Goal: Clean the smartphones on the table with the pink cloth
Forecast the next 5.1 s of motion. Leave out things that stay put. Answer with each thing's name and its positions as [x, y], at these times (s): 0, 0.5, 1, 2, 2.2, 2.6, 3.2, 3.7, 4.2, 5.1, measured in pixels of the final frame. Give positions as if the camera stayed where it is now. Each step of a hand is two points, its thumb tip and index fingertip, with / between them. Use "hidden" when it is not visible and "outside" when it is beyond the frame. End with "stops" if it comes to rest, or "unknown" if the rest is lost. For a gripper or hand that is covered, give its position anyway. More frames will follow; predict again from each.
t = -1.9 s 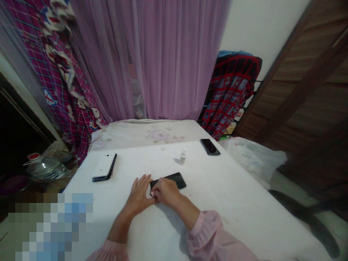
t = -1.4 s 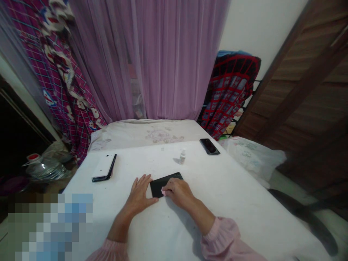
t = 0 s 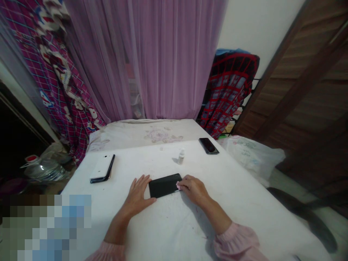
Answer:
pink cloth: [179, 186] [179, 187] [178, 183] [182, 190] [181, 186] [177, 176] [174, 177] [153, 183] [153, 183] [163, 181]
left hand: [152, 197]/[152, 180] [159, 199]/[155, 178] [163, 196]/[163, 179] [163, 196]/[163, 180] [163, 196]/[164, 180] [163, 196]/[162, 179] [153, 197]/[150, 182] stops
right hand: [181, 185]/[177, 187] [181, 188]/[177, 191] [180, 183]/[176, 184] [185, 190]/[181, 193] [182, 186]/[179, 187] [179, 176]/[176, 176] [175, 176]/[172, 178] [154, 182]/[153, 184] [154, 182]/[153, 184] [163, 181]/[161, 183]

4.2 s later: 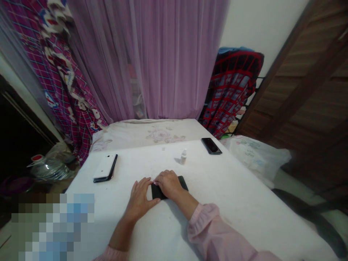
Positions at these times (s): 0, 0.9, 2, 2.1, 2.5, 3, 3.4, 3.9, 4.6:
pink cloth: [155, 183] [165, 181] [183, 180] [180, 181] [159, 188] [160, 191] [189, 185] [192, 187] [186, 193]
left hand: [155, 198]/[153, 183] [155, 197]/[153, 183] [156, 198]/[153, 183] [156, 198]/[153, 183] [155, 198]/[153, 184] [156, 199]/[153, 184] [157, 198]/[153, 183] [157, 194]/[152, 179] [181, 193]/[178, 188]
right hand: [156, 182]/[156, 184] [165, 181]/[164, 183] [185, 181]/[181, 183] [181, 182]/[179, 184] [160, 189]/[159, 192] [161, 192]/[159, 194] [190, 184]/[186, 186] [191, 181]/[190, 178] [188, 186]/[185, 184]

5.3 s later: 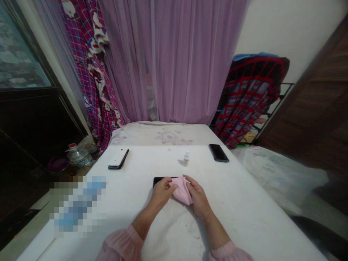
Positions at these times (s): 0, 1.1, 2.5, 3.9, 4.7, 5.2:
pink cloth: [182, 190] [179, 192] [183, 183] [171, 180] [179, 178] [181, 179]
left hand: [177, 185]/[175, 182] [171, 190]/[176, 186] [163, 185]/[164, 180] [165, 195]/[162, 179] stops
right hand: [186, 182]/[183, 177] [188, 181]/[185, 177] [185, 185]/[183, 181] [173, 180]/[171, 181] [182, 178]/[178, 179] [185, 181]/[180, 181]

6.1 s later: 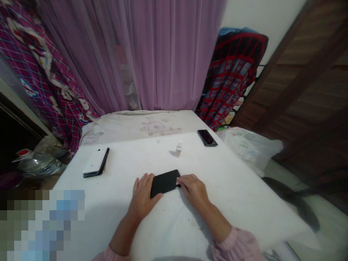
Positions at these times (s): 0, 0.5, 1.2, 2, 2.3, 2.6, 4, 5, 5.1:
pink cloth: [178, 182] [175, 175] [176, 167] [173, 173] [174, 167] [174, 169] [169, 169] [175, 166] [169, 168]
left hand: [158, 192]/[154, 175] [158, 192]/[154, 175] [160, 185]/[156, 168] [161, 190]/[159, 171] [166, 189]/[159, 171] [164, 190]/[159, 172] stops
right hand: [182, 181]/[176, 183] [179, 177]/[174, 178] [179, 166]/[176, 165] [176, 172]/[172, 172] [176, 166]/[174, 167] [176, 168]/[174, 169] [172, 168]/[169, 169] [176, 167]/[172, 164] [171, 169]/[167, 168]

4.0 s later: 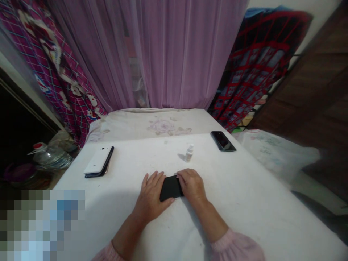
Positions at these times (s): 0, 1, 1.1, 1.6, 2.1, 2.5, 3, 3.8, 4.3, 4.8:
pink cloth: [177, 175] [184, 172] [177, 174] [180, 175] [182, 176] [182, 175] [179, 176] [177, 177] [183, 175] [186, 174]
left hand: [170, 197]/[167, 177] [169, 198]/[167, 177] [168, 198]/[167, 177] [168, 197]/[167, 177] [168, 196]/[167, 177] [169, 196]/[167, 177] [169, 196]/[166, 177] [162, 197]/[160, 177] stops
right hand: [180, 174]/[177, 175] [185, 173]/[181, 169] [180, 175]/[175, 173] [184, 177]/[179, 177] [186, 180]/[180, 175] [185, 181]/[179, 177] [181, 180]/[175, 176] [180, 178]/[175, 175] [185, 178]/[180, 174] [190, 176]/[185, 173]

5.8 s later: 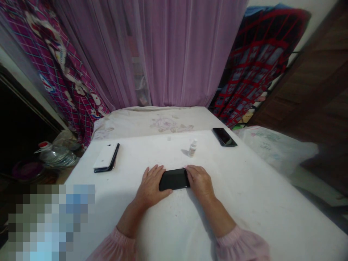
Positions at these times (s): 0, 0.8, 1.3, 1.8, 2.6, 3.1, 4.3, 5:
pink cloth: [186, 170] [184, 171] [189, 169] [191, 169] [179, 173] [182, 173] [182, 177] [182, 178]
right hand: [189, 171]/[183, 168] [187, 173]/[181, 170] [191, 172]/[186, 169] [193, 172]/[188, 170] [182, 178]/[176, 176] [184, 178]/[179, 176] [186, 183]/[180, 182] [187, 185]/[181, 184]

